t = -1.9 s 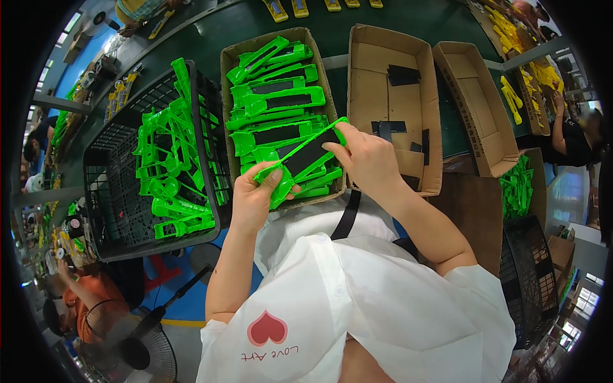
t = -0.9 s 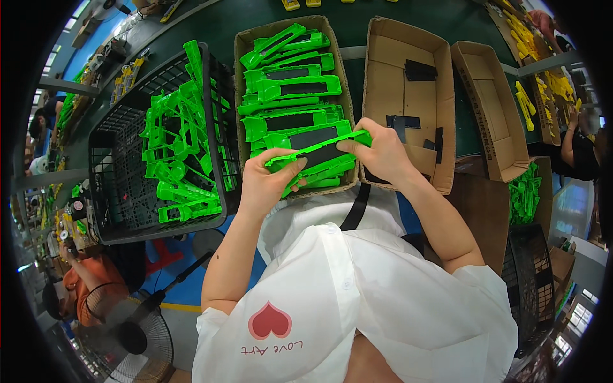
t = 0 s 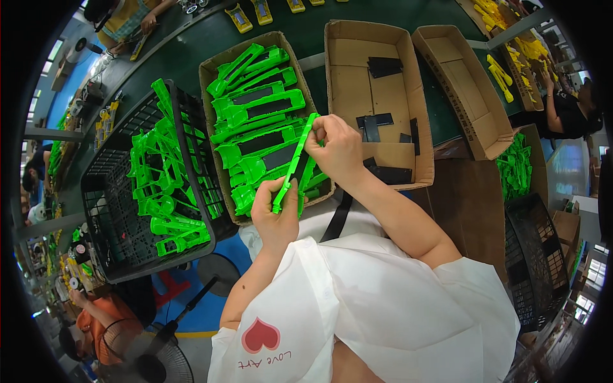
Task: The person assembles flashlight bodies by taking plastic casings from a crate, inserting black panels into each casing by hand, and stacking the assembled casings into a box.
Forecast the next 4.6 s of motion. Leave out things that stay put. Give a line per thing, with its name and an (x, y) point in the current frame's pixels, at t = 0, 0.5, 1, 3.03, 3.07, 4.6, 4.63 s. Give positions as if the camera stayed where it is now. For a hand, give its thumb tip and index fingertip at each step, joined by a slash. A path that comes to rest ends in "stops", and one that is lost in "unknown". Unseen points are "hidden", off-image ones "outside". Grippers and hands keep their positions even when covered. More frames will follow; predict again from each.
green plastic casing: (298, 165) (291, 168) (296, 144) (280, 159) stops
black rectangular panel: (302, 165) (296, 167) (302, 142) (285, 157) stops
stack of black panels: (385, 67) (385, 67) (385, 67) (385, 67) (385, 67) (348, 136) (347, 137)
left hand: (294, 185)/(288, 184) (275, 186)/(269, 179) (289, 147)/(280, 146) (241, 136)/(239, 124) (235, 143)/(232, 131) (137, 173)/(141, 170) (132, 175)/(136, 172)
right hand: (312, 131)/(316, 128) (313, 157)/(320, 148) (306, 162)/(313, 121) (354, 102)/(357, 96) (364, 87)/(367, 79) (351, 143)/(359, 134) (352, 145)/(359, 135)

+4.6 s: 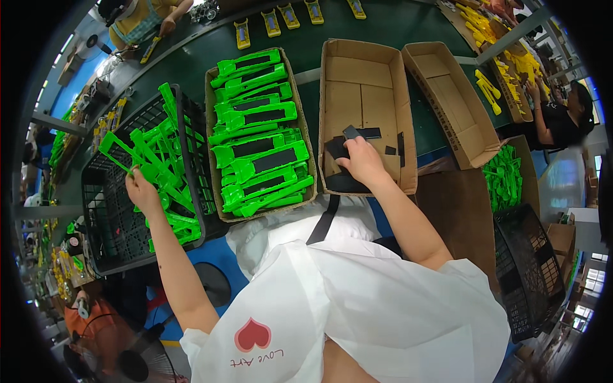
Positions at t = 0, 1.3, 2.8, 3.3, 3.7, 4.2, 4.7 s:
green plastic casing: (121, 153) (272, 164) (283, 179) (291, 178) (263, 154) (254, 153) (254, 153)
black rectangular panel: (351, 135) (297, 173) (287, 176) (296, 178) (269, 156) (259, 153) (259, 153)
left hand: (133, 170)/(136, 168) (250, 180)/(254, 173) (263, 186)/(268, 180) (288, 184)/(282, 184) (278, 165)/(268, 133) (263, 125)/(254, 110) (203, 140)/(196, 135)
right hand: (340, 155)/(347, 146) (309, 167)/(314, 171) (302, 165)/(316, 165) (291, 196)/(302, 163) (353, 200)/(337, 188) (350, 148)/(354, 141) (361, 133)/(365, 131)

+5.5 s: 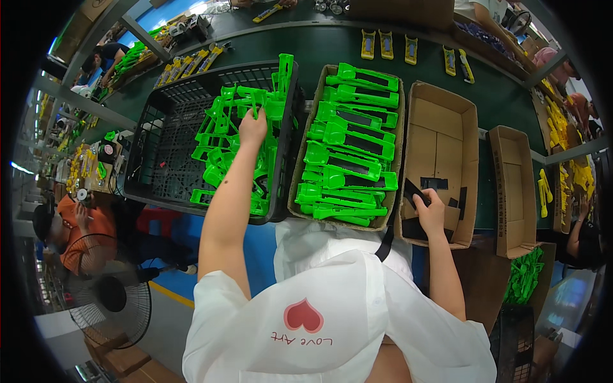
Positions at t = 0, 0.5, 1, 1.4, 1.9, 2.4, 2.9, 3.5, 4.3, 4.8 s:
green plastic casing: (253, 100) (238, 127) (227, 128) (337, 154) (372, 205) (371, 202) (376, 198) (379, 207) (364, 101) (356, 114)
black rectangular panel: (418, 193) (421, 183) (401, 191) (399, 190) (385, 208) (378, 201) (380, 198) (383, 211) (369, 102) hidden
black rectangular panel: hidden hidden hidden hidden hidden hidden hidden (421, 199) (412, 197) (408, 197)
left hand: (263, 109)/(252, 109) (245, 125)/(244, 120) (230, 127)/(230, 126) (323, 166)/(326, 149) (351, 200)/(355, 198) (352, 200)/(357, 195) (366, 202)/(358, 196) (370, 216)/(365, 211) (364, 128)/(368, 112) (368, 111)/(353, 98)
right hand: (415, 197)/(419, 196) (424, 190)/(426, 195) (410, 198)/(411, 202) (416, 197)/(413, 205) (402, 208)/(407, 220) (399, 198)/(416, 199) (396, 199)/(408, 202) (373, 226)/(392, 194) (410, 211)/(420, 202) (406, 209)/(416, 199)

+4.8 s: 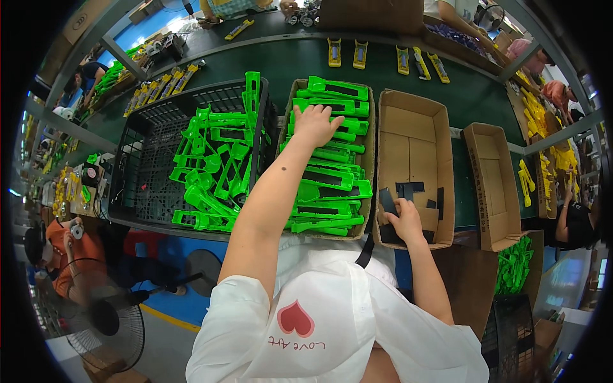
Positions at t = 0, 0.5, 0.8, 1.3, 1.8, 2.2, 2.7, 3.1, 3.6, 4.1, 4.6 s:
green plastic casing: hidden (230, 132) (221, 122) (344, 180) (350, 206) (349, 206) (351, 212) (363, 205) (325, 141) stops
black rectangular panel: (388, 203) (393, 205) (398, 188) (372, 205) (362, 208) (358, 205) (352, 213) (369, 206) (331, 143) stops
black rectangular panel: hidden hidden hidden hidden hidden hidden hidden hidden hidden (403, 191) (428, 173)
left hand: (342, 121)/(327, 109) (241, 138)/(232, 133) (210, 127)/(206, 123) (314, 194)/(317, 189) (332, 206)/(336, 203) (335, 206)/(338, 203) (336, 220)/(328, 212) (356, 207)/(343, 204) (329, 150)/(329, 122) (244, 142)/(240, 136) (231, 190)/(229, 164)
right hand: (386, 215)/(396, 204) (394, 204)/(400, 209) (398, 202)/(400, 197) (389, 208)/(385, 210) (378, 207)/(381, 214) (374, 203)/(382, 210) (369, 208)/(384, 208) (362, 215)/(381, 196) (421, 188)/(427, 177) (398, 201)/(413, 194) (421, 175)/(429, 176)

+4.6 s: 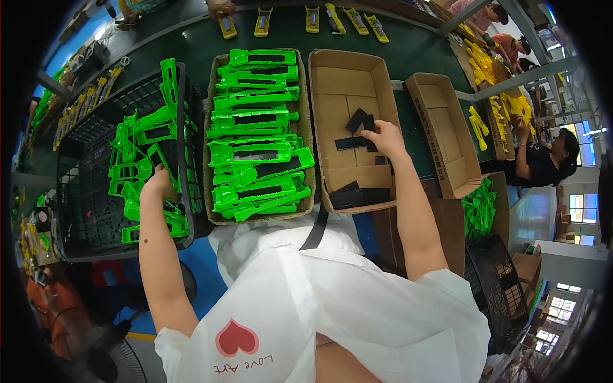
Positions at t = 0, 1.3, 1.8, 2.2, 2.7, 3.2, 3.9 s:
green plastic casing: (161, 165) (275, 178) (273, 192) (276, 186) (282, 188) (291, 185) (265, 127)
black rectangular panel: (370, 128) (303, 185) (292, 184) (293, 182) (292, 182) (291, 185) hidden
left hand: (169, 193)/(161, 168) (253, 189)/(258, 181) (258, 194)/(263, 191) (262, 191)/(266, 189) (262, 192)/(267, 189) (274, 197)/(263, 190) (270, 137)/(259, 116)
right hand: (362, 131)/(371, 131) (324, 177)/(320, 184) (306, 178)/(312, 188) (308, 176)/(316, 185) (309, 174)/(330, 170) (309, 178)/(321, 174) (320, 161)/(323, 146)

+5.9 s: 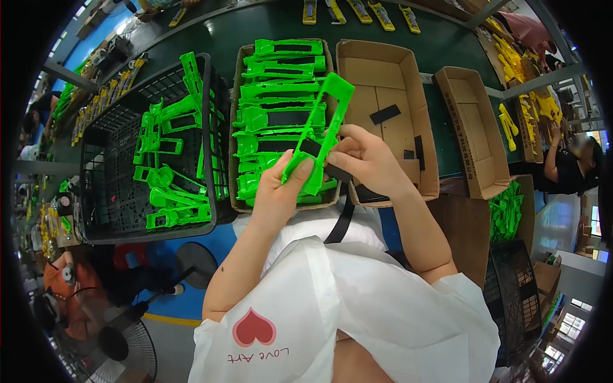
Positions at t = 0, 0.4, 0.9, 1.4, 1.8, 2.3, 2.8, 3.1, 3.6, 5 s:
green plastic casing: (317, 131) (292, 124) (302, 122) (272, 122) (298, 171) (301, 168) (312, 174) (290, 137) (277, 139) (277, 139)
black rectangular panel: (325, 160) (320, 140) (328, 152) (331, 156) (315, 167) (309, 164) (322, 176) (306, 161) (281, 139) (281, 139)
yellow flashlight body: hidden hidden hidden hidden hidden hidden hidden hidden (322, 2) (305, 2)
left hand: (308, 165)/(315, 159) (289, 155)/(303, 149) (293, 159)/(307, 156) (259, 161)/(268, 150) (276, 172)/(282, 170) (278, 173)/(283, 170) (309, 182)/(295, 184) (289, 151)/(281, 131) (276, 143)/(264, 107) (233, 153)/(214, 127)
right hand: (332, 156)/(328, 138) (336, 149)/(336, 134) (349, 151)/(336, 154) (351, 156)/(352, 159) (335, 165)/(336, 168) (331, 157)/(351, 139) (314, 190)/(334, 165) (330, 160)/(336, 143) (384, 131)/(386, 115) (323, 21)/(335, 21)

